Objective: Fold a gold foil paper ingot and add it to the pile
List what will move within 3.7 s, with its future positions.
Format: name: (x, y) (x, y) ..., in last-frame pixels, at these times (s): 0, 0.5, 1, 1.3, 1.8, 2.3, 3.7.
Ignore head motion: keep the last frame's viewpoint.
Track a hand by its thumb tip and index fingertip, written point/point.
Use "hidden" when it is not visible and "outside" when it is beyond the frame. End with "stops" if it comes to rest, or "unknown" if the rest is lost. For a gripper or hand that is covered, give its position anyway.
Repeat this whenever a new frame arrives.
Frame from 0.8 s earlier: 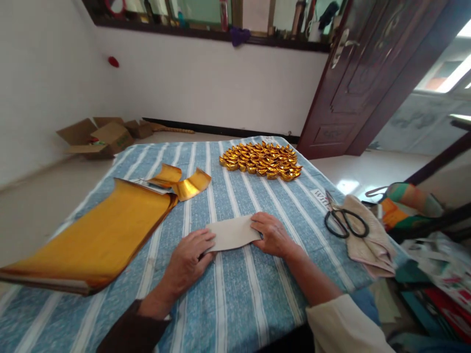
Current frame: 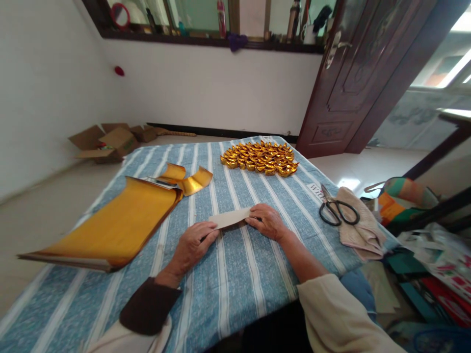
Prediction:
small gold foil paper sheet with white backing: (230, 220) (231, 225) (230, 227) (232, 228) (232, 225) (230, 228) (231, 230)
left hand: (217, 232)/(219, 233) (216, 237)/(218, 237) (214, 236)/(216, 243) (215, 236)/(214, 246) (219, 244)/(225, 235) (250, 267)/(246, 242) (248, 266)/(244, 240)

